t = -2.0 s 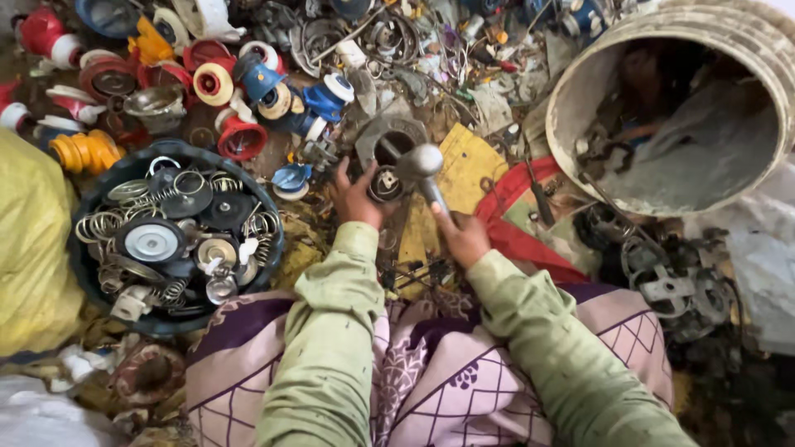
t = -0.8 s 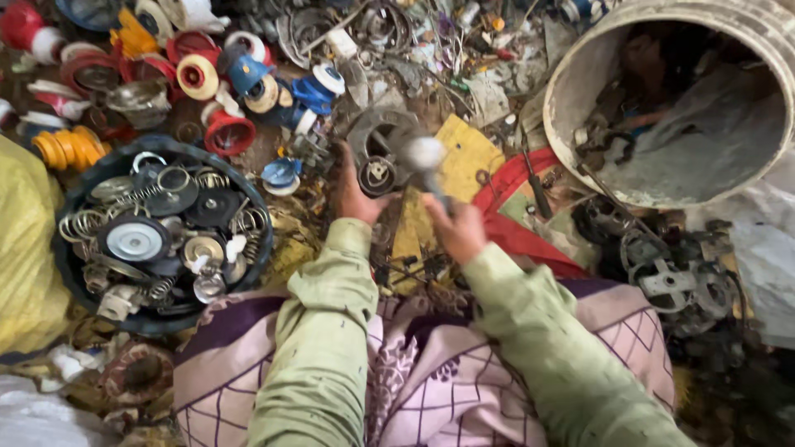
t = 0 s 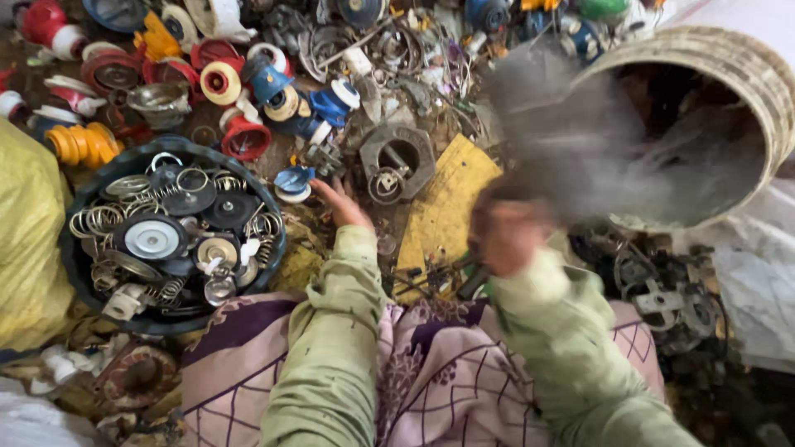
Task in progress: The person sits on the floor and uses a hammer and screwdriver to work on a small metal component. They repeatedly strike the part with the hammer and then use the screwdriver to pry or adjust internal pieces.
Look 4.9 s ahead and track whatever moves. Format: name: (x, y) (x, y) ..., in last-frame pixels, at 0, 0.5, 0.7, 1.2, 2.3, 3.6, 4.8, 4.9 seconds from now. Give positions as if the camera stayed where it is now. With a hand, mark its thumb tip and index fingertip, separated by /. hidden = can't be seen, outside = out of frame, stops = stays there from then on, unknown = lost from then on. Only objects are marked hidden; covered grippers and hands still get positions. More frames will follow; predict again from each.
small metal sledge hammer: (528, 137) (422, 217) (471, 223) (467, 230) (474, 241) stops
round metal component: (386, 185) (386, 185) (386, 185) (383, 189) (382, 278) (396, 285) (420, 271) (416, 275)
left hand: (301, 178)/(313, 165) (308, 177)/(352, 167) (336, 160)/(349, 150) (385, 191)/(371, 171) (388, 239)/(403, 249) (400, 242)/(411, 259) (453, 297)/(436, 228) (444, 304)/(432, 231)
right hand: (501, 196)/(470, 202) (433, 243)/(441, 263) (474, 246)/(475, 266) (446, 252)/(474, 256) (437, 269)/(427, 277) (449, 262)/(432, 266) (472, 258)/(450, 245) (472, 263)/(450, 247)

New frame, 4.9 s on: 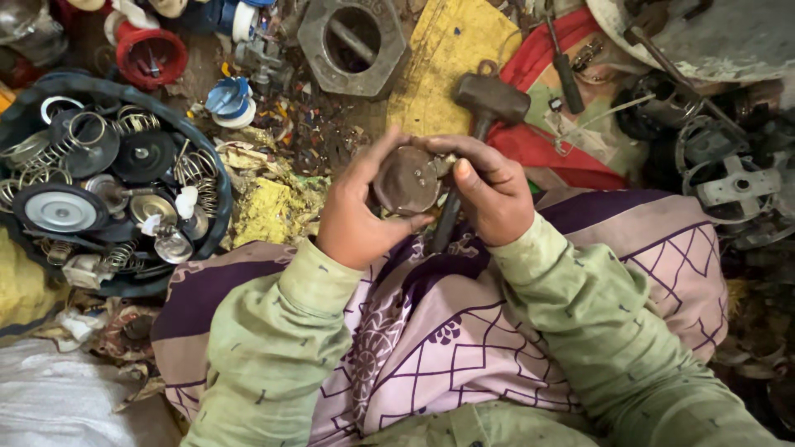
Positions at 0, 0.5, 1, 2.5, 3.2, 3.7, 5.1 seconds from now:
round metal component: (409, 180) (407, 182) (406, 195) (414, 197) (267, 140) (283, 149) (297, 170)
yellow-handled screwdriver: hidden hidden hidden hidden hidden (424, 168) (392, 232)
left hand: (432, 219)/(400, 125) (410, 209)/(402, 137) (423, 203)/(409, 151) (431, 235)/(404, 135) (211, 119)/(271, 89) (228, 111)/(287, 88) (271, 143)/(322, 141)
right hand: (462, 162)/(434, 142) (453, 152)/(423, 149) (441, 166)/(422, 161) (455, 149)/(425, 166) (431, 208)/(437, 199) (426, 171)/(427, 163) (409, 239)/(383, 227)

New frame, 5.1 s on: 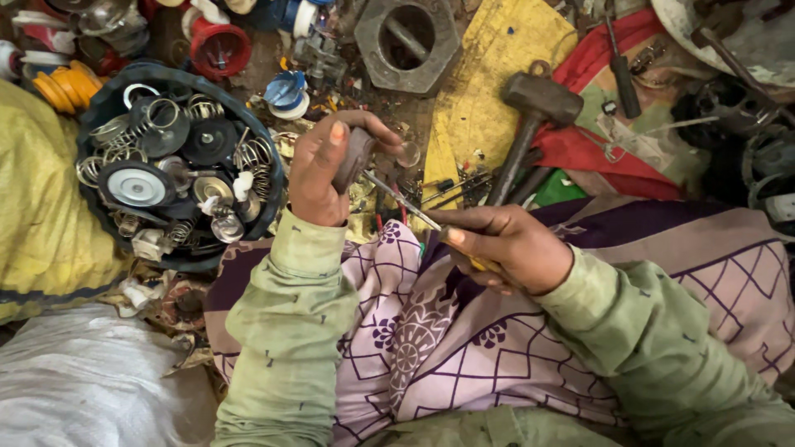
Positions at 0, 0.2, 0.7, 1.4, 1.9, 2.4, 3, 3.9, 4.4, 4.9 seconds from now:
round metal component: (353, 159) (360, 158) (323, 146) (335, 146) (340, 147) (320, 140) (335, 141) (353, 136) (363, 134) (336, 127)
yellow-handled screwdriver: (437, 227) (434, 222) (449, 182) (429, 205) (429, 206) (476, 167) (470, 155) hidden hidden hidden
long green-handled screwdriver: hidden hidden hidden hidden hidden hidden hidden hidden (442, 197) (471, 185)
left hand: (333, 131)/(378, 133) (348, 128)/(386, 132) (239, 108)/(338, 107) (270, 104)/(352, 106) (280, 107)/(360, 108) (240, 107)/(323, 96) (265, 103)/(344, 95) (293, 91)/(364, 90) (308, 92)/(379, 90) (276, 92)/(344, 87)
right hand: (455, 235)/(428, 223) (447, 239)/(431, 211) (460, 219)/(455, 179) (449, 233)/(435, 193) (449, 232)/(434, 191) (493, 197)/(487, 156) (468, 191)/(460, 154) (472, 186)/(452, 165) (423, 216)/(410, 200) (452, 200)/(441, 184)

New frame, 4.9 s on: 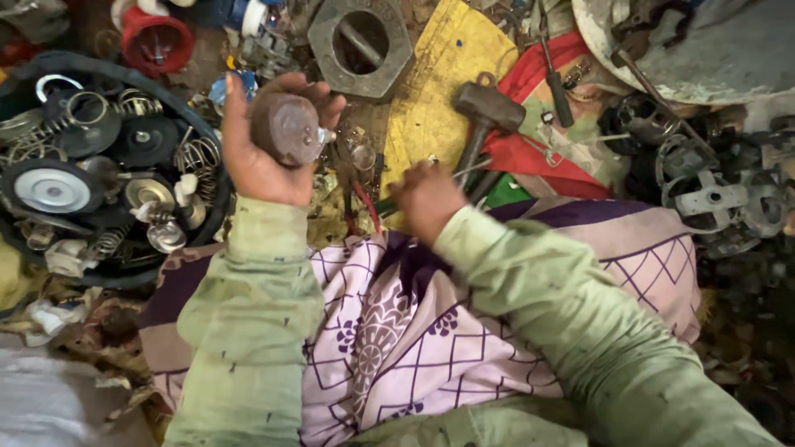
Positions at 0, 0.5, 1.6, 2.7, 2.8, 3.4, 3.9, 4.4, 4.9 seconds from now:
round metal component: (287, 128) (280, 123) (269, 277) (250, 172) (250, 175) (254, 180) (253, 184) (253, 187) (260, 191)
long green-handled screwdriver: (422, 190) (556, 167) (514, 275) (379, 249) stops
left hand: (222, 89)/(295, 87) (217, 83)/(276, 81) (162, 254)/(268, 231) (177, 144)/(275, 128) (174, 152)/(274, 135) (188, 161)/(280, 140) (193, 167)/(284, 145) (199, 173)/(283, 142) (225, 179)/(287, 157)
right hand: (405, 204)/(393, 189) (535, 190)/(549, 146) (532, 316)/(520, 276) (408, 266)/(382, 248) (408, 266)/(380, 250) (411, 266)/(383, 247) stops

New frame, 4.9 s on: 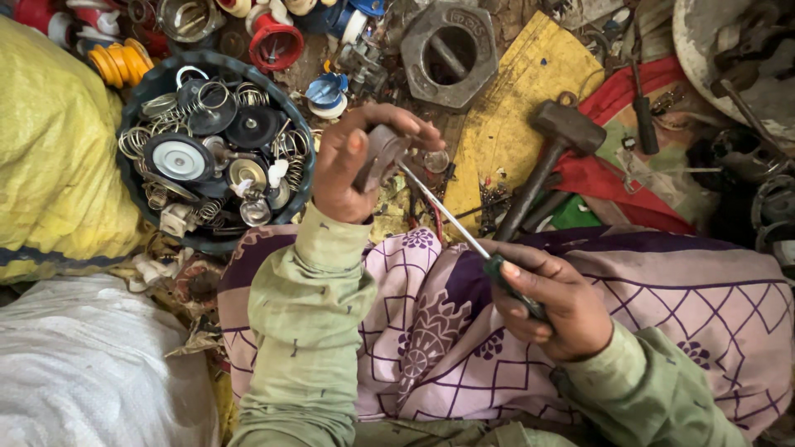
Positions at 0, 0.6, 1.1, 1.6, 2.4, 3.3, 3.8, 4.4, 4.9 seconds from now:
round metal component: (379, 158) (395, 164) (396, 163) (341, 135) (354, 132) (364, 108) (384, 118) (408, 131) (418, 152)
long green-handled screwdriver: (478, 248) (487, 251) (483, 252) (480, 243) (481, 242) (484, 224) (484, 224) (485, 224) (483, 238)
left hand: (352, 137)/(408, 127) (381, 147)/(418, 139) (383, 143)/(421, 139) (263, 90)/(353, 91) (284, 83)/(373, 84) (332, 88)/(382, 92) (353, 91)/(406, 101) (407, 110)/(416, 108) (418, 112)/(434, 123)
right hand: (514, 269)/(480, 247) (519, 275)/(491, 249) (500, 286)/(492, 247) (499, 276)/(490, 240) (500, 278)/(487, 244) (494, 259)/(489, 221) (494, 259)/(489, 220) (496, 256)/(490, 219) (498, 260)/(487, 232)

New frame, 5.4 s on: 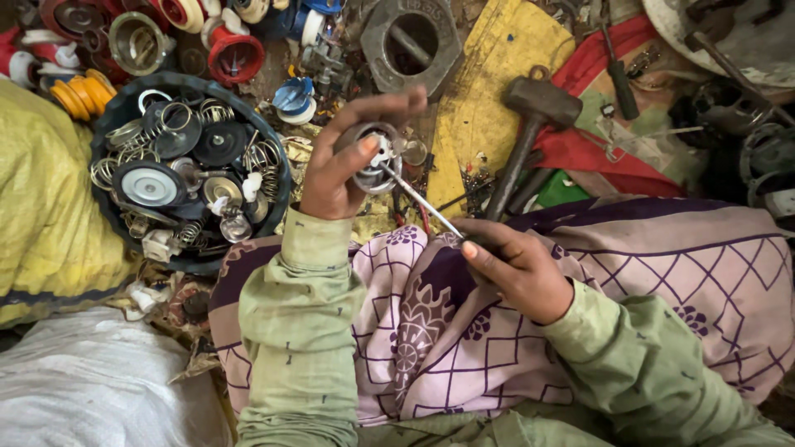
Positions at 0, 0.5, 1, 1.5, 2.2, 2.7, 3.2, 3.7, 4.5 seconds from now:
round metal component: (373, 156) (355, 172) (347, 172) (337, 163) (342, 167) (347, 180) (354, 181) (356, 180) (362, 172)
long green-handled screwdriver: (455, 231) (440, 239) (431, 246) (437, 241) (439, 243) (439, 241) (442, 241) (437, 239) (422, 248)
left hand: (374, 150)/(398, 114) (311, 123)/(360, 148) (256, 134)/(347, 149) (249, 105)/(338, 145) (258, 102)/(346, 148) (298, 132)/(366, 173) (321, 136)/(373, 178) (285, 117)/(364, 160) (270, 135)/(366, 148)
right hand: (466, 249)/(450, 227) (452, 258)/(435, 236) (446, 265)/(429, 243) (451, 268)/(437, 239) (455, 269)/(440, 230) (455, 269)/(439, 232) (459, 268)/(444, 231) (454, 266)/(437, 234) (433, 280)/(421, 245)

